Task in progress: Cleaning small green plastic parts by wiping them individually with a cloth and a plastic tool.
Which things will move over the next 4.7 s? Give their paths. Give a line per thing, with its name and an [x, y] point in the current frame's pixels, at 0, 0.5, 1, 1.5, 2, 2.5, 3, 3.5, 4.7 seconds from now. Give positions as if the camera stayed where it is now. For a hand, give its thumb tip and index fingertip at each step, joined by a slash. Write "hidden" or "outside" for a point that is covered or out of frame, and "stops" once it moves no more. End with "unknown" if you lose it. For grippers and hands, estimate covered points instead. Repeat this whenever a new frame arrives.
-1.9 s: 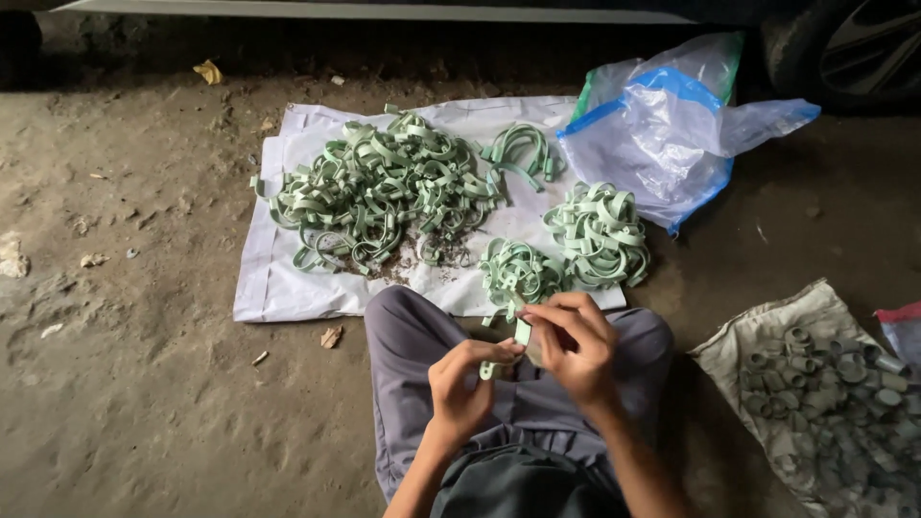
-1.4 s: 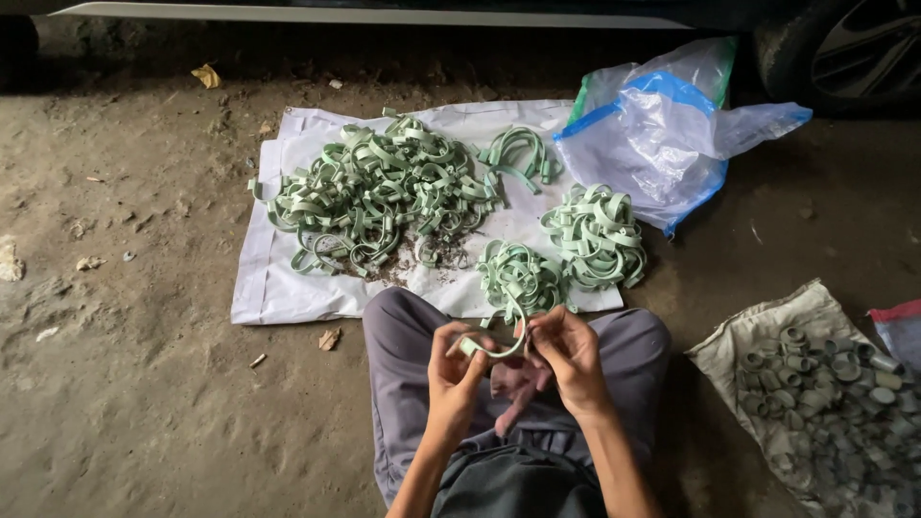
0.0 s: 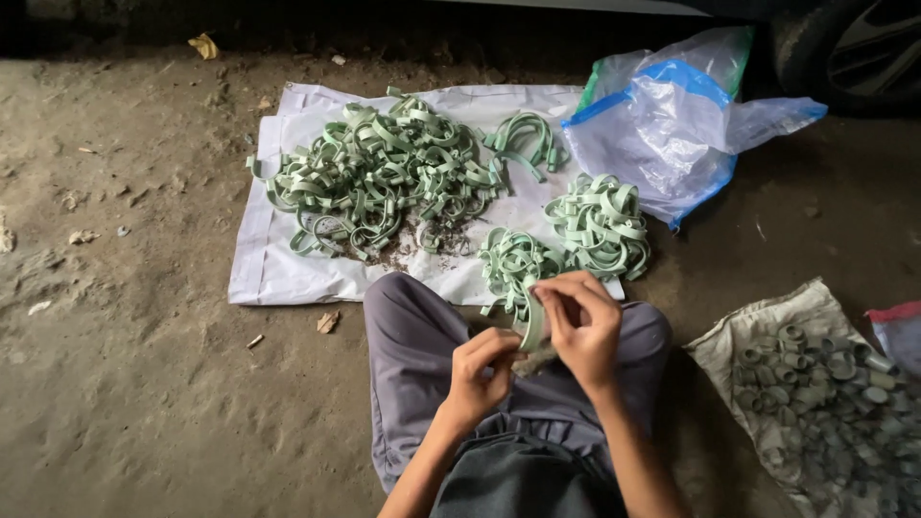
dirty pink cloth: [540, 350] [551, 356] [536, 369] [539, 361] [545, 326] [543, 339] [544, 347] [543, 361] [521, 376]
left hand: [521, 341]/[525, 350] [518, 350]/[526, 355] [524, 337]/[533, 341] [520, 346]/[517, 357] [529, 381]/[519, 367] [525, 359]/[515, 351] [522, 359]/[529, 336] [513, 343]/[526, 344] [517, 348]/[520, 329]
right hand: [541, 285]/[537, 287] [557, 298]/[553, 296] [546, 324]/[545, 323] [536, 327]/[545, 327] [541, 334]/[549, 335] [549, 321]/[585, 304] [550, 304]/[550, 309] [540, 311]/[532, 301] [528, 347]/[521, 345]

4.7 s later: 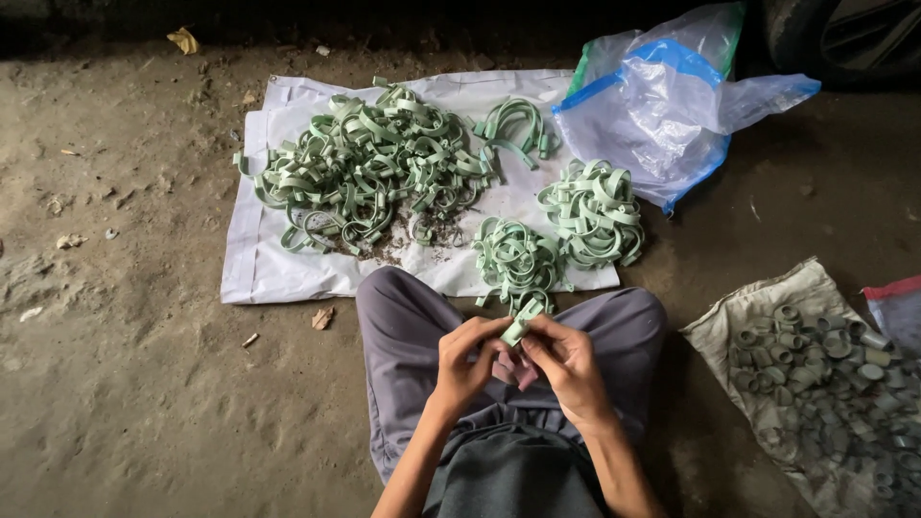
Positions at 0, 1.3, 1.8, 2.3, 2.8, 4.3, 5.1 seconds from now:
curved green plastic clamp: [521, 324] [525, 322] [503, 325] [526, 343] [512, 321] [488, 327] [496, 322]
dirty pink cloth: [514, 367] [559, 310] [542, 358] [544, 317] [544, 350] [552, 344] [531, 351]
left hand: [508, 340]/[511, 320] [528, 347]/[517, 354] [522, 344]/[523, 343] [511, 360]/[506, 367] [500, 340]/[497, 357] [453, 329]/[479, 291] [497, 347]/[497, 342]
right hand: [520, 337]/[513, 336] [571, 276]/[572, 276] [547, 306]/[539, 296] [564, 297]/[557, 291] [535, 320]/[533, 311] [522, 338]/[516, 317] [555, 322]/[535, 295]

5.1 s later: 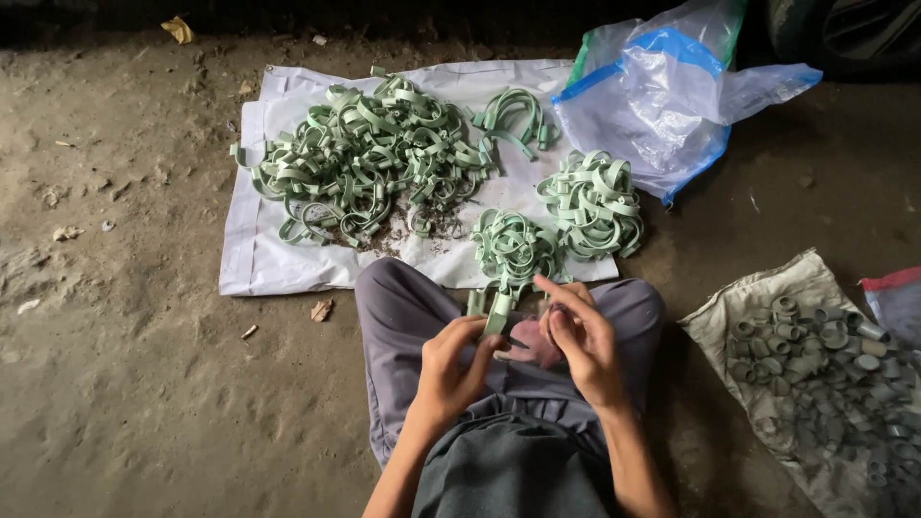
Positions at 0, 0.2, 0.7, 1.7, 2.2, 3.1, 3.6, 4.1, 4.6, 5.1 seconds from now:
curved green plastic clamp: [498, 312] [495, 316] [508, 330] [498, 307] [507, 310] [487, 306] [481, 300] [491, 298] [509, 320] [517, 303]
dirty pink cloth: [532, 341] [532, 346] [530, 339] [507, 349] [519, 349] [504, 370] [499, 363] [505, 370] [540, 355] [545, 336]
left hand: [498, 337]/[498, 332] [493, 337]/[499, 344] [495, 346]/[498, 368] [493, 340]/[504, 317] [479, 365]/[507, 328] [495, 340]/[505, 308] [484, 318]/[500, 289] [495, 314]/[497, 295] [498, 323]/[503, 302] [511, 327]/[514, 338]
right hand: [557, 312]/[537, 285] [559, 336]/[554, 305] [542, 303]/[542, 293] [516, 308]/[511, 300] [529, 318]/[526, 315] [507, 333]/[514, 346] [505, 333]/[516, 337] [506, 334]/[515, 337] [541, 333]/[546, 340] [562, 308]/[558, 310]

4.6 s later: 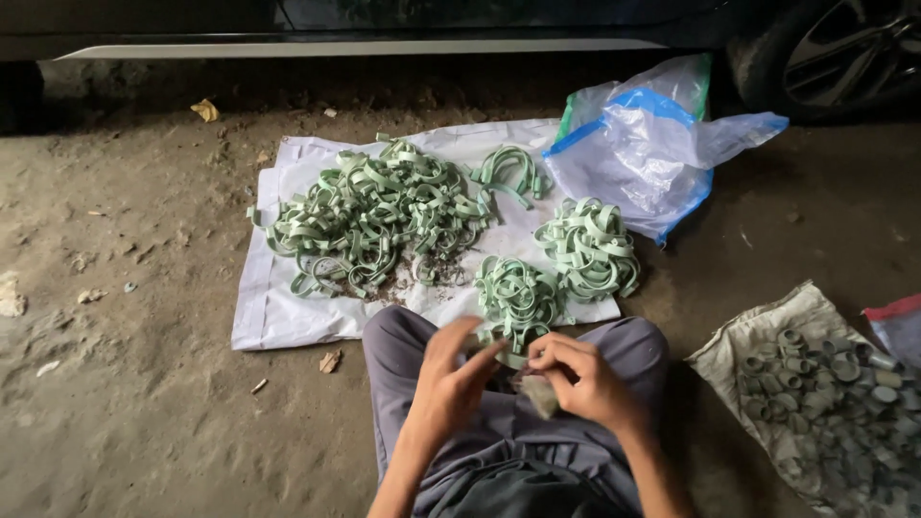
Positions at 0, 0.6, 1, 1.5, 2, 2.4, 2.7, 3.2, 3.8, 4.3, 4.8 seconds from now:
curved green plastic clamp: [508, 357] [515, 341] [521, 348] [532, 358] [504, 351] [511, 344] [521, 357] [511, 352] [522, 350] [516, 358] [503, 346]
dirty pink cloth: [540, 390] [541, 370] [531, 377] [530, 386] [527, 377] [522, 388] [549, 368] [521, 388] [512, 396] [527, 382] [535, 367]
left hand: [498, 360]/[501, 339] [511, 364]/[514, 375] [503, 374]/[521, 370] [508, 385]/[531, 377] [511, 379]/[511, 340] [514, 384]/[515, 358] [520, 390]/[529, 368] [494, 367]/[500, 384] [498, 374]/[497, 356] [476, 382]/[489, 358] [489, 363]/[487, 354]
right hand: [540, 368]/[545, 375] [556, 342]/[552, 344] [537, 338]/[530, 332] [544, 338]/[542, 334] [530, 353]/[526, 348] [519, 364]/[510, 361] [564, 319]/[562, 318] [524, 373]/[522, 374] [516, 371]/[513, 376] [513, 373]/[516, 376] [503, 378]/[501, 375]

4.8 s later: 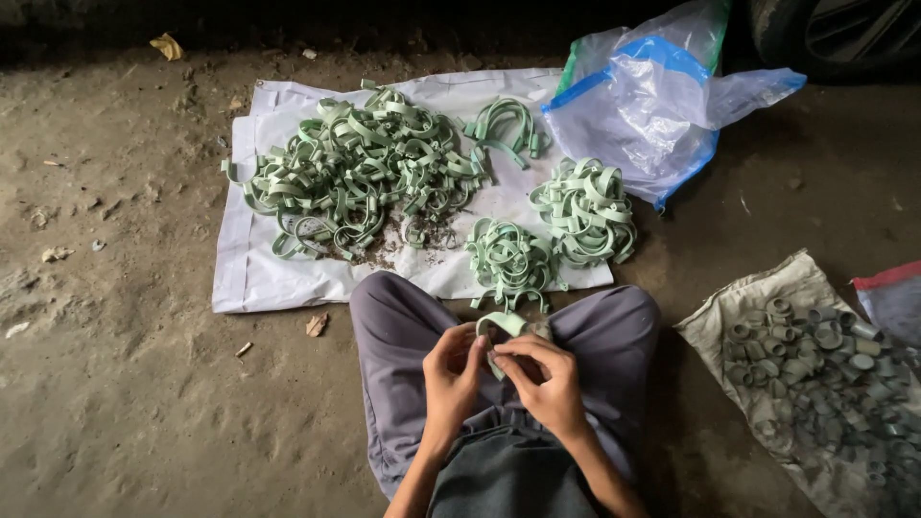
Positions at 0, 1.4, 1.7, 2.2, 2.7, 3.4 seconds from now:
curved green plastic clamp: [498, 322] [508, 345] [511, 337] [513, 350] [505, 346] [520, 345]
dirty pink cloth: [532, 345] [533, 350] [532, 351] [536, 348] [530, 343] [538, 327]
left hand: [483, 338]/[482, 329] [514, 373]/[512, 334] [517, 351]/[517, 335] [521, 365]/[514, 358] [511, 348]/[508, 348] [522, 361]/[515, 366]
right hand: [498, 356]/[496, 353] [516, 330]/[530, 317] [511, 336]/[529, 303] [516, 337]/[525, 311] [507, 336]/[526, 289] [538, 301]/[562, 290]

